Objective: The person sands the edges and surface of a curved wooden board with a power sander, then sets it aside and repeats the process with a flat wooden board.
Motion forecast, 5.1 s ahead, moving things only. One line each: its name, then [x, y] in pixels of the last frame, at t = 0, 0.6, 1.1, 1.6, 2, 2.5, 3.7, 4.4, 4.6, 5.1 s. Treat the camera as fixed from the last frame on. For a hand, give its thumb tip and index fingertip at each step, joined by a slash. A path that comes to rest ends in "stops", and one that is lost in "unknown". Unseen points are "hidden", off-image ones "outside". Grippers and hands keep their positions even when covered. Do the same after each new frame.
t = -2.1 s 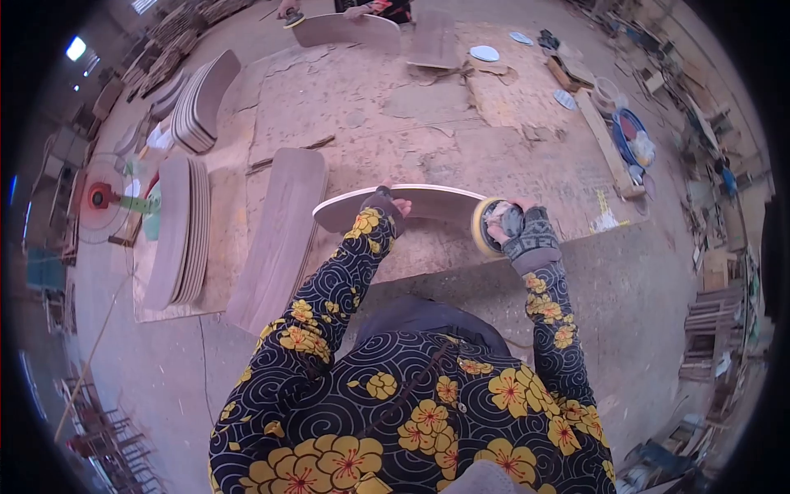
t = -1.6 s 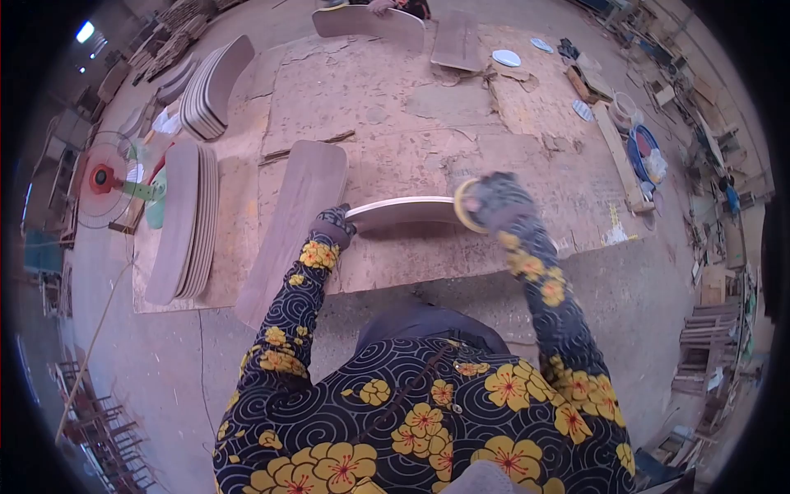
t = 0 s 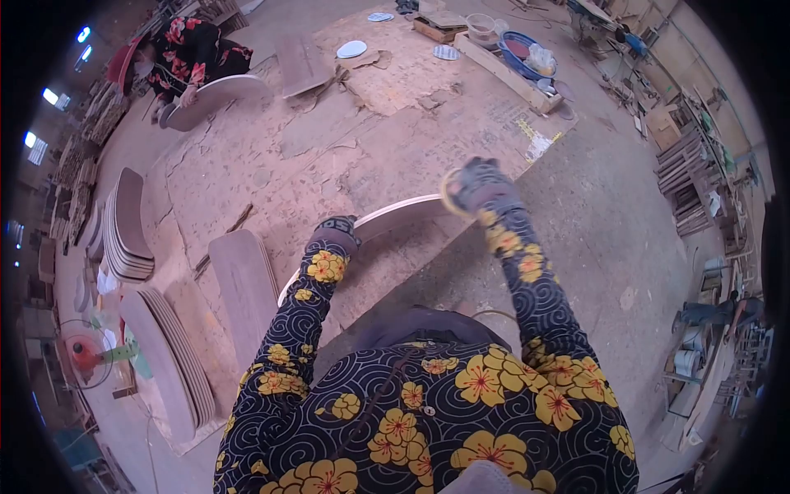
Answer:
curved wooden board: [374, 227] [368, 227] [381, 223] [392, 217] [387, 219] [393, 217] [372, 226] [380, 223] stops
power sander with yellow pad: [462, 191] [481, 193] [431, 195] [489, 202] [485, 192] [490, 209] [442, 199] [480, 195] [458, 196] [492, 215]
right hand: [455, 184]/[466, 177] [467, 182]/[483, 172] [426, 192]/[436, 180] [489, 190]/[490, 186] [487, 199]/[484, 184] [490, 196]/[490, 191] [436, 193]/[444, 179] [473, 190]/[481, 173] [454, 188]/[463, 170] [492, 196]/[491, 198]

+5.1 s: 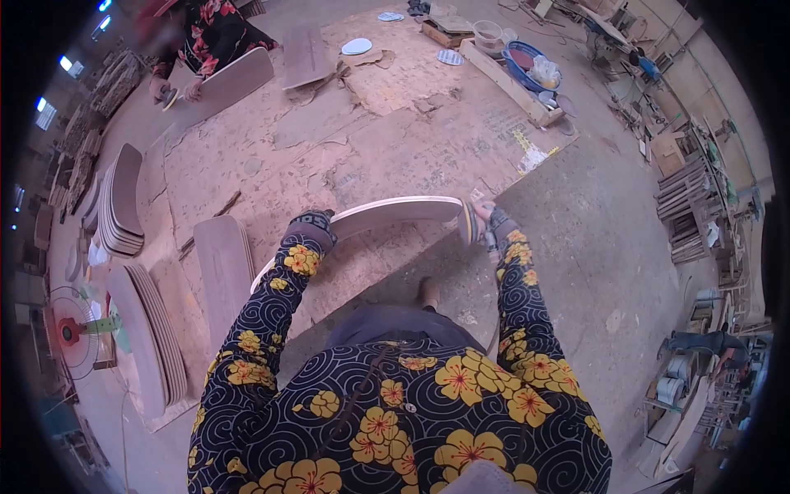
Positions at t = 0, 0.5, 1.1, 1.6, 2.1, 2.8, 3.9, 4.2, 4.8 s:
curved wooden board: [359, 219] [354, 222] [353, 221] [345, 227] [356, 219] [407, 209] [420, 213] stops
power sander with yellow pad: [474, 224] [446, 203] [482, 217] [370, 210] [500, 247] [511, 335] [488, 243] [478, 237] [478, 228]
left hand: [332, 235]/[329, 217] [332, 237]/[328, 218] [331, 234]/[327, 218] [328, 235]/[323, 219] [326, 233]/[324, 216] [378, 219]/[385, 202] [436, 196]/[428, 184] stops
right hand: [475, 204]/[475, 206] [438, 201]/[447, 176] [481, 199]/[487, 198] [368, 209]/[380, 190] [500, 246]/[503, 238] [506, 331]/[525, 330] [479, 246]/[490, 240] [471, 239]/[480, 236] [472, 233]/[490, 223]

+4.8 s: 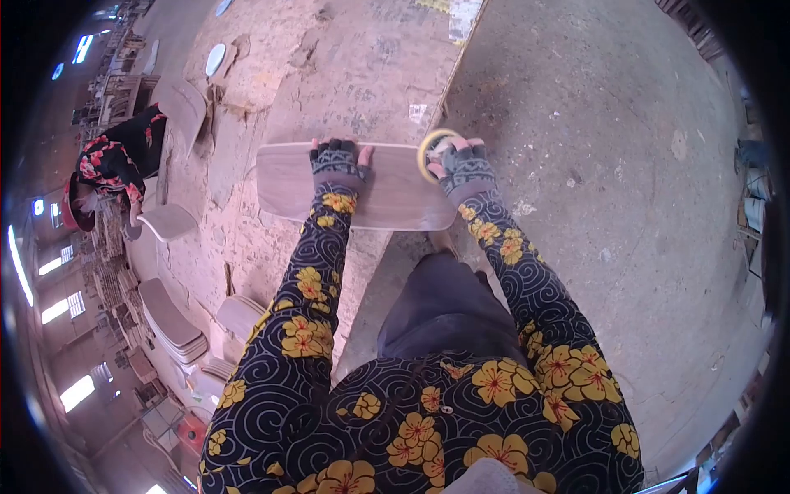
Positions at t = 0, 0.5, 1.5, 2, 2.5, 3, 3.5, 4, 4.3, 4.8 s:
power sander with yellow pad: [442, 156] [465, 192] [449, 169] [450, 169] [451, 194] [448, 231] [475, 223] [439, 249] [457, 254] [458, 241]
right hand: [438, 166]/[454, 139] [455, 206]/[466, 186] [441, 180]/[457, 157] [440, 180]/[452, 161] [441, 208]/[445, 196] [440, 243]/[452, 221] [465, 228]/[473, 218] [427, 256]/[452, 250] [449, 253]/[475, 248] [457, 242]/[477, 239]

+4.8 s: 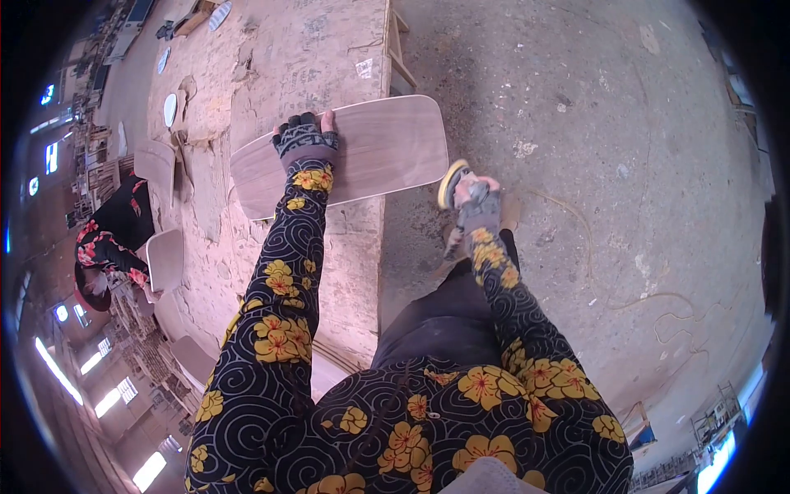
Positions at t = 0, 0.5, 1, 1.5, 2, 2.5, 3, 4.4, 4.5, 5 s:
curved wooden board: [343, 154] [343, 152] [346, 152] [348, 153] [349, 152] [348, 151] [347, 151] [343, 152] [346, 152] [302, 142]
power sander with yellow pad: [460, 186] [410, 162] [451, 119] [474, 142] [462, 146] [485, 159] [463, 173] [459, 160] [473, 173] [579, 194]
left hand: [328, 115]/[310, 117] [329, 116]/[312, 118] [328, 119]/[313, 118] [326, 121]/[315, 121] [328, 119]/[313, 117] [329, 118]/[314, 118] [330, 117]/[314, 116] [337, 117]/[316, 116] [346, 119]/[318, 118] [279, 161]/[262, 151]
right hand: [459, 187]/[481, 178] [406, 177]/[416, 149] [446, 119]/[456, 110] [473, 134]/[484, 126] [461, 142]/[476, 133] [480, 145]/[492, 146] [467, 167]/[479, 161] [457, 153]/[457, 147] [482, 178]/[477, 163] [579, 189]/[591, 186]

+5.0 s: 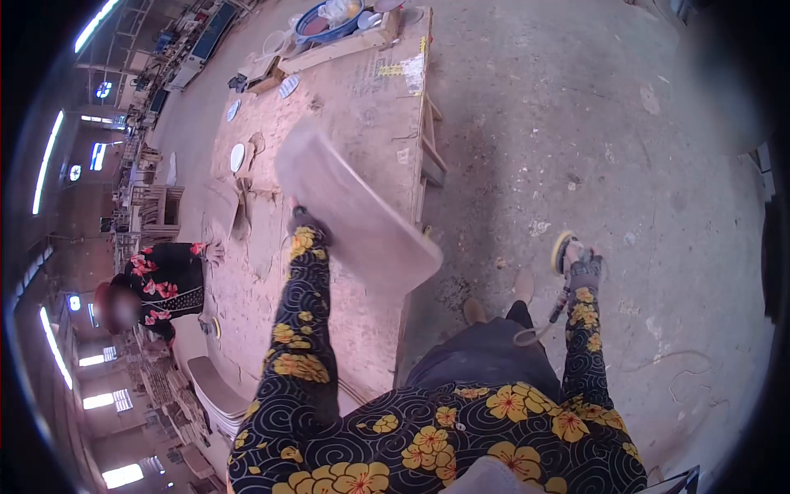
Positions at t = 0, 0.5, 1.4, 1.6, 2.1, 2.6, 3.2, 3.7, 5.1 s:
curved wooden board: [352, 207] [372, 226] [374, 226] stops
power sander with yellow pad: [568, 253] [439, 247] [430, 234] [442, 197] [446, 205] [440, 231] [436, 255] [479, 260] [442, 213]
left hand: [332, 219]/[320, 209] [356, 212]/[341, 203] [365, 206]/[352, 192] [365, 205]/[352, 191] unknown
right hand: [566, 248]/[579, 245] [438, 258]/[443, 238] [432, 236]/[434, 222] [437, 207]/[445, 185] [442, 214]/[448, 199] [440, 243]/[447, 223] [434, 271]/[436, 256] [472, 270]/[486, 254] [438, 225]/[447, 206]

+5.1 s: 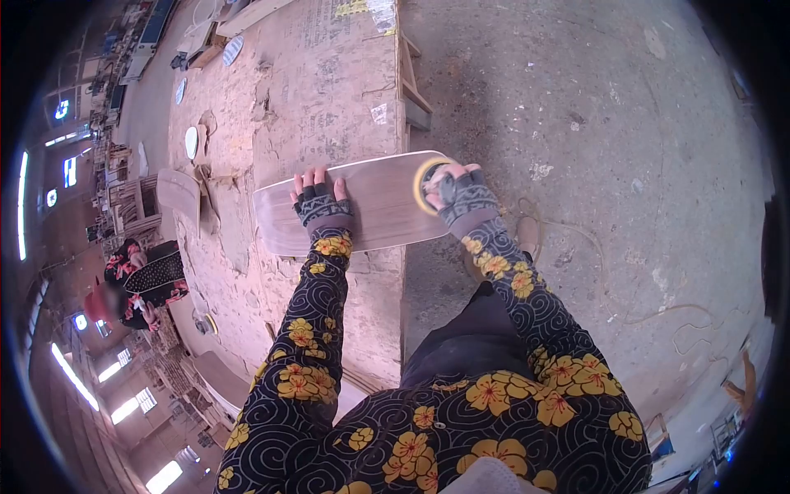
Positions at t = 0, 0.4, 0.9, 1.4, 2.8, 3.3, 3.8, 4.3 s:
power sander with yellow pad: [438, 185] [457, 183] [452, 155] [434, 209] [466, 207] [473, 232] [465, 239] [458, 248]
right hand: [434, 200]/[444, 176] [452, 196]/[457, 180] [452, 148]/[461, 135] [429, 220]/[440, 198] [463, 208]/[477, 196] [477, 221]/[482, 218] [472, 225]/[479, 224] [470, 232]/[474, 232]

